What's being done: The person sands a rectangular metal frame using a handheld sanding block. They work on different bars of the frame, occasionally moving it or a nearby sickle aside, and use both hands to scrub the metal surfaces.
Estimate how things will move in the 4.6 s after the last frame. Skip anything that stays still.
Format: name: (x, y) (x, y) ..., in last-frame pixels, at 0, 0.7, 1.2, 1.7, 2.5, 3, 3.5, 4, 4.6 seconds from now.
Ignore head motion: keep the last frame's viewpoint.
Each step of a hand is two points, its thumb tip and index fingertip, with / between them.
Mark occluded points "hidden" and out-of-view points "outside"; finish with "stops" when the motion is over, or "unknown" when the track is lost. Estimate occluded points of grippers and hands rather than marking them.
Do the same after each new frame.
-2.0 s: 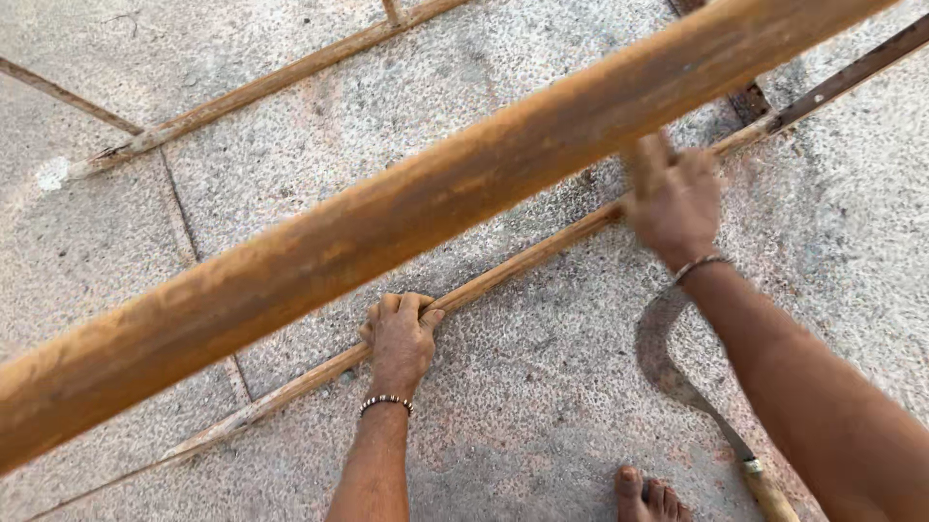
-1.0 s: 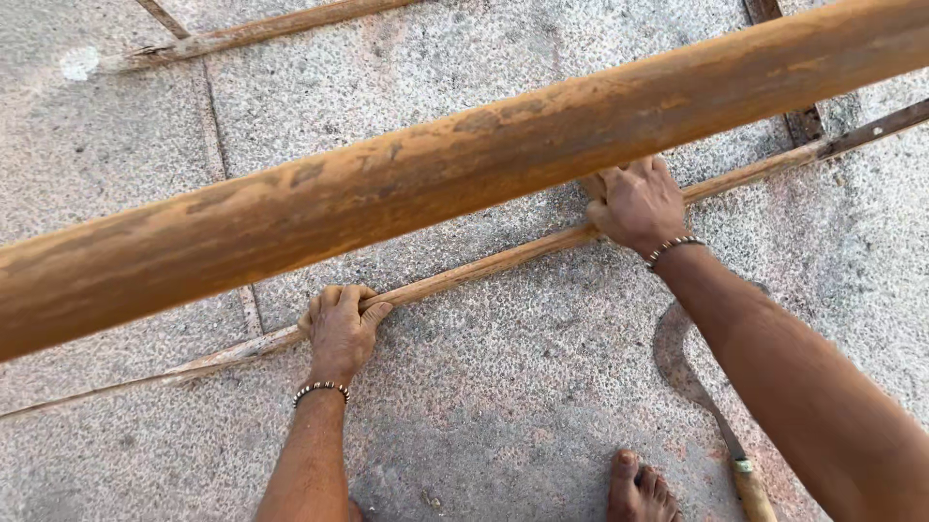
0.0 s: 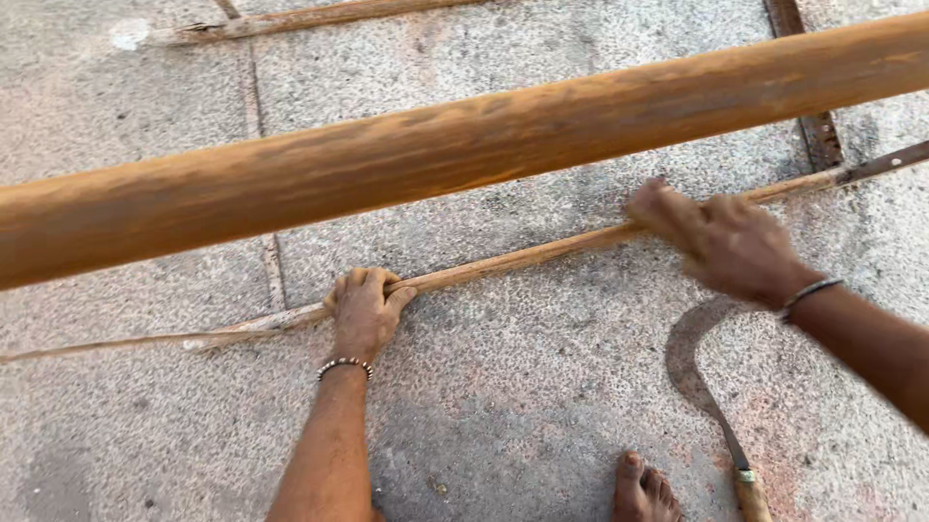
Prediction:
brown sanding block: (671, 218) (555, 227) (400, 285) (508, 242) (352, 304) (437, 268) (502, 259) (508, 288) (546, 231)
left hand: (414, 294)/(400, 291) (270, 305)/(265, 311) (164, 301)/(115, 274) (170, 310)/(175, 293) (189, 304)/(199, 300) (197, 294)/(203, 293) (203, 287)/(210, 289) (198, 290)/(202, 294) (180, 297)/(190, 301)
right hand: (685, 248)/(640, 205) (578, 243)/(570, 212) (418, 311)/(423, 264) (496, 268)/(525, 249) (365, 321)/(383, 283) (433, 288)/(461, 271) (490, 289)/(486, 238) (511, 304)/(490, 272) (543, 247)/(548, 224)

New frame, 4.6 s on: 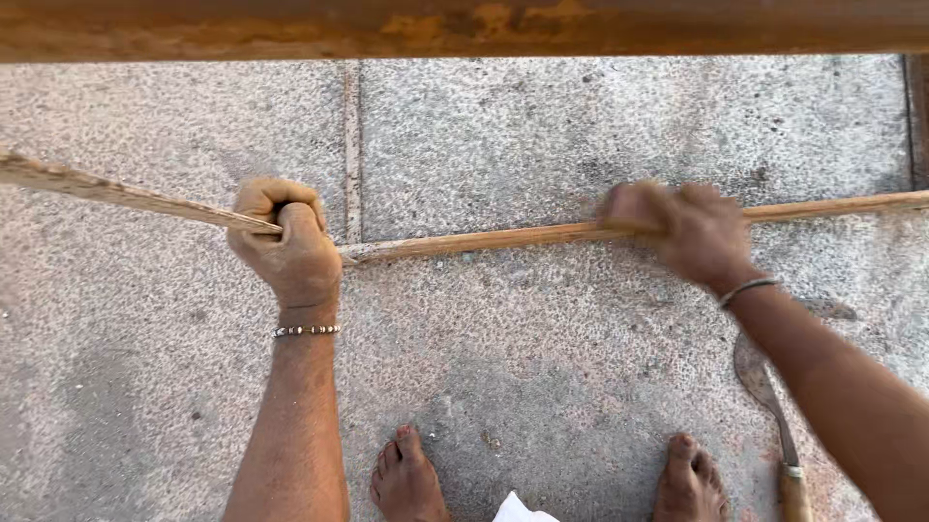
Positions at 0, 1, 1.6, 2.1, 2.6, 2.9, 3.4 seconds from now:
brown sanding block: (639, 212) (484, 233) (490, 235) (548, 227) (686, 206) (538, 259) (831, 227)
left hand: (297, 205)/(311, 209) (284, 208)/(300, 211) (294, 209)/(307, 214) (304, 209)/(316, 215) (304, 203)/(318, 209) (299, 202)/(312, 210) (277, 203)/(290, 208)
right hand: (634, 227)/(640, 206) (500, 255)/(492, 204) (503, 256)/(499, 210) (542, 252)/(542, 209) (657, 220)/(675, 181) (557, 262)/(550, 239) (824, 252)/(847, 187)

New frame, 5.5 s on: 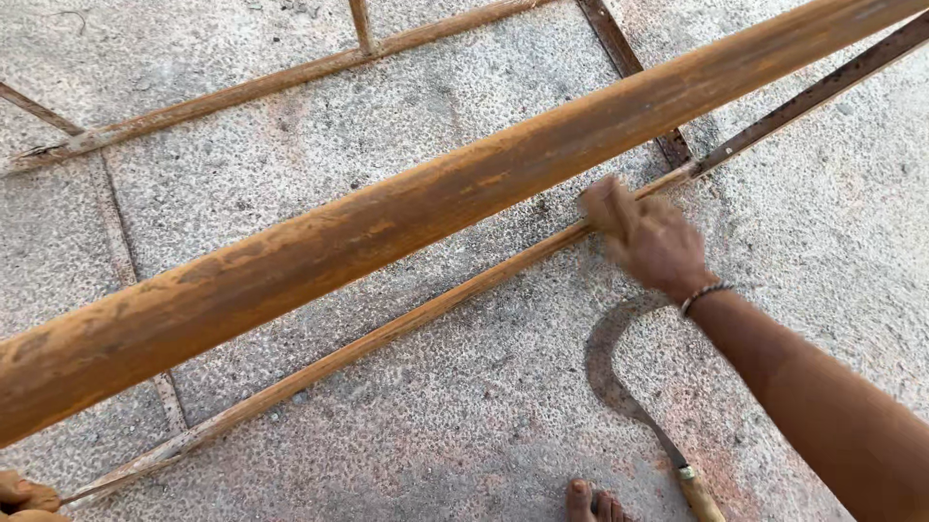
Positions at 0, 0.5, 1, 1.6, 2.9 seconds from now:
brown sanding block: (615, 215) (642, 198) (627, 204) (644, 228) (506, 248)
right hand: (611, 251)/(617, 192) (628, 213)/(670, 171) (611, 228)/(637, 176) (637, 271)/(665, 220) (521, 282)/(511, 233)

